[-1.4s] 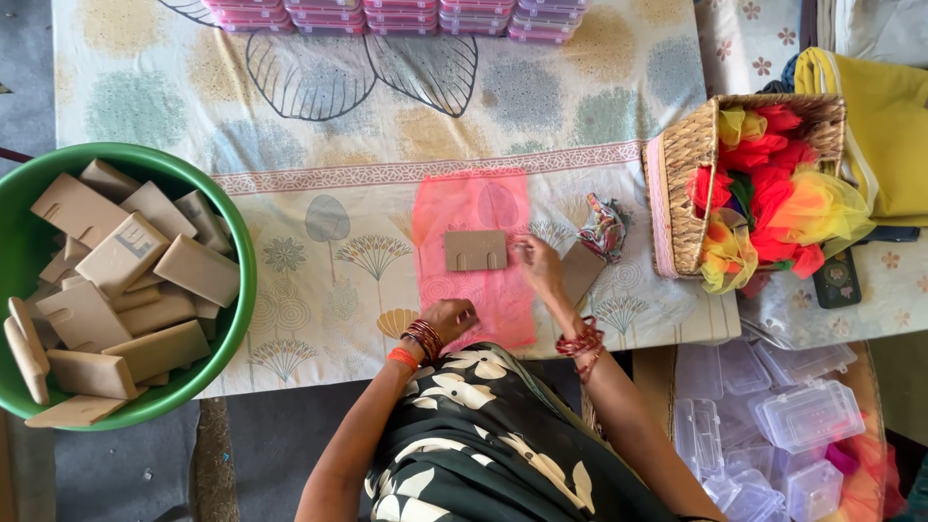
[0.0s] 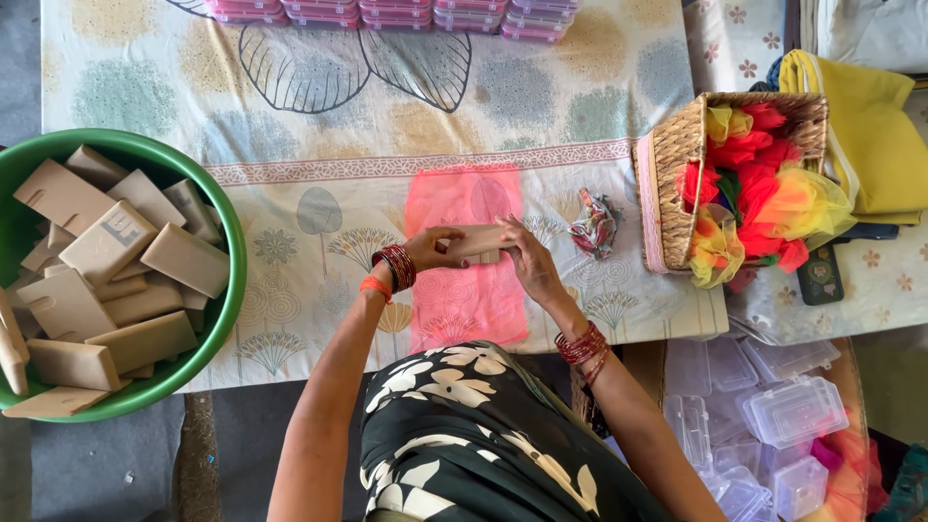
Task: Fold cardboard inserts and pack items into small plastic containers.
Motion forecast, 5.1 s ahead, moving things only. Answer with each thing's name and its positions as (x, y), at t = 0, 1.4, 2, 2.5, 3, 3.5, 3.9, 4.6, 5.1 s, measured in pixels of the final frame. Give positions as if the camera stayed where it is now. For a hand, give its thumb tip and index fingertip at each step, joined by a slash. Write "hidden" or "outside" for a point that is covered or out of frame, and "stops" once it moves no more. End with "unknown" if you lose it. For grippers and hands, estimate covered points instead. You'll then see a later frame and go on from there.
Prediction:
pink mesh fabric: (468, 264) (468, 264) (468, 264) (468, 264) (474, 308) stops
plain cardboard insert: (477, 239) (464, 239) (470, 242) (473, 277) (473, 277) (473, 277) (473, 277) hidden hidden
left hand: (464, 265)/(466, 236) (446, 268)/(456, 224) (449, 274)/(457, 228) (426, 241)/(420, 204) (422, 252)/(425, 234) (419, 298)/(422, 299) (389, 318)/(397, 307) (455, 287)/(453, 239) (455, 286)/(457, 238)
right hand: (507, 247)/(502, 240) (488, 270)/(480, 221) (489, 273)/(482, 225) (494, 241)/(490, 210) (503, 226)/(487, 210) (512, 291)/(508, 285) (531, 292)/(523, 296) (480, 286)/(475, 238) (486, 284)/(478, 238)

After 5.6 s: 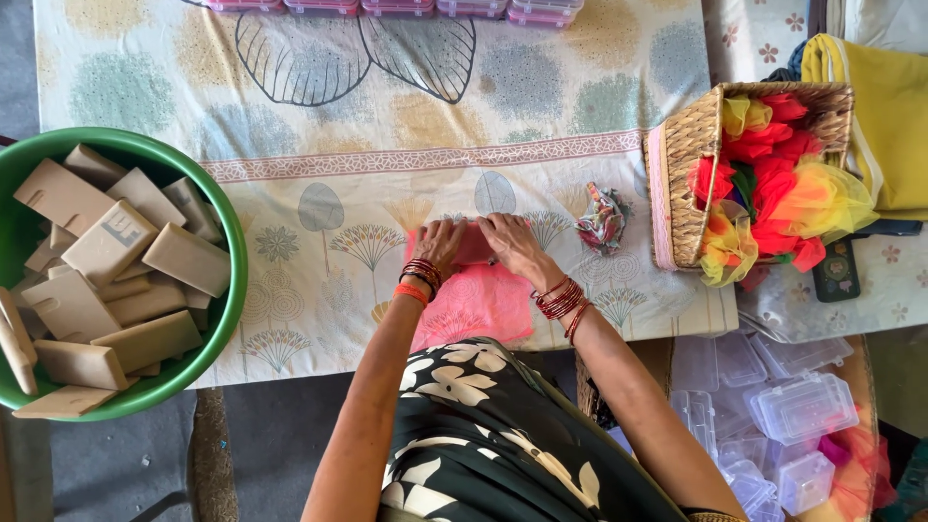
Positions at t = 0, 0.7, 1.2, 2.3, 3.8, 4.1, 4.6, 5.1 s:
pink mesh fabric: (470, 284) (468, 274) (473, 269) (475, 244) (464, 223) (463, 246) (476, 257) (489, 247)
left hand: (458, 270)/(461, 218) (460, 256)/(463, 248) (464, 270)/(464, 242) (459, 237)/(455, 215) (441, 255)/(438, 212) (417, 257)/(426, 242) (436, 254)/(439, 249) (452, 249)/(456, 250)
right hand: (495, 252)/(480, 218) (486, 262)/(480, 245) (489, 266)/(477, 242) (489, 241)/(493, 215) (484, 249)/(475, 200) (501, 242)/(486, 223) (509, 245)/(502, 242) (513, 239)/(516, 242)

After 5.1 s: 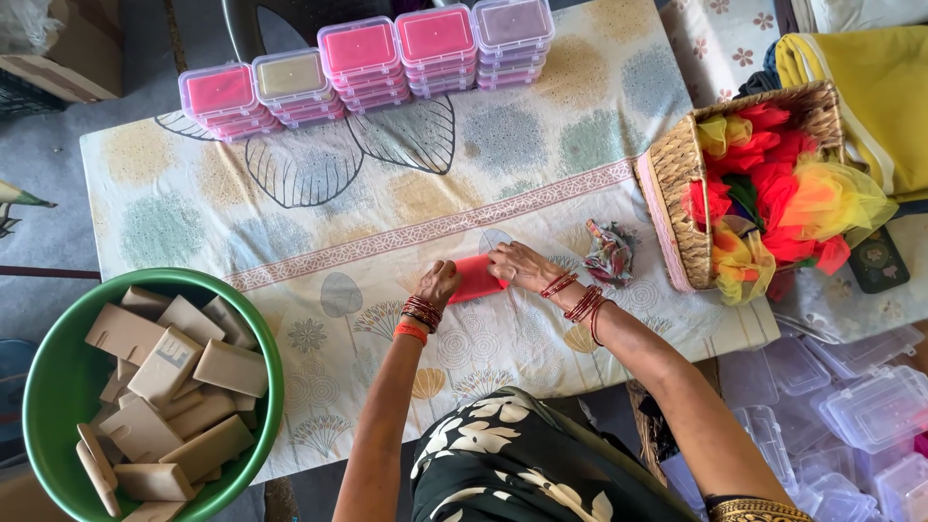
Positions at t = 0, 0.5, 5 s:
pink mesh fabric: (474, 277) (466, 272) (436, 305)
left hand: (449, 283)/(452, 283) (447, 270)/(440, 265) (465, 318)/(451, 281)
right hand: (503, 271)/(506, 273) (475, 268)/(478, 257) unknown

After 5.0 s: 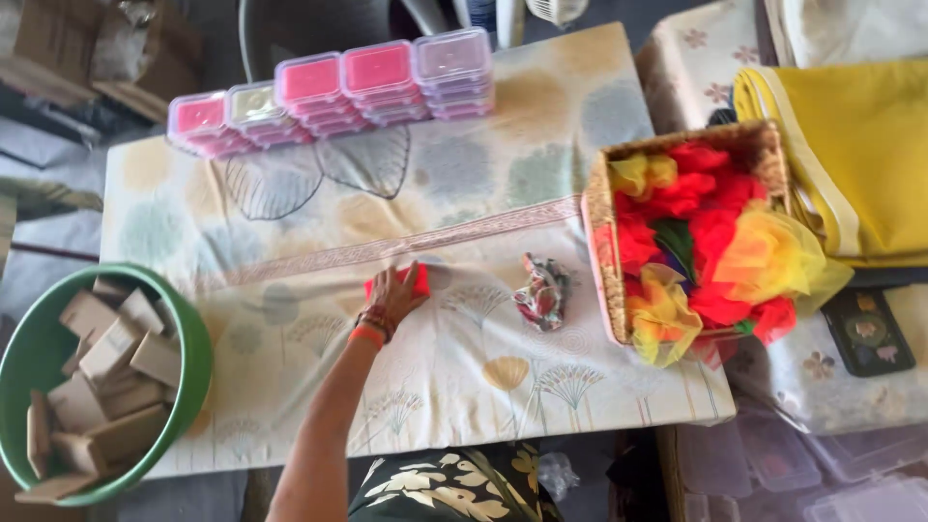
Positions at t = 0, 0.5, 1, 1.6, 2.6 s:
pink mesh fabric: (399, 283) (376, 256) (262, 315) (255, 312) (336, 263)
clear plastic container: hidden (480, 320) (424, 256) (397, 260) (365, 264)
left hand: (427, 299)/(416, 260) (349, 223)/(382, 236) (223, 289)/(273, 292) (248, 297)/(273, 295) (333, 279)/(322, 262)

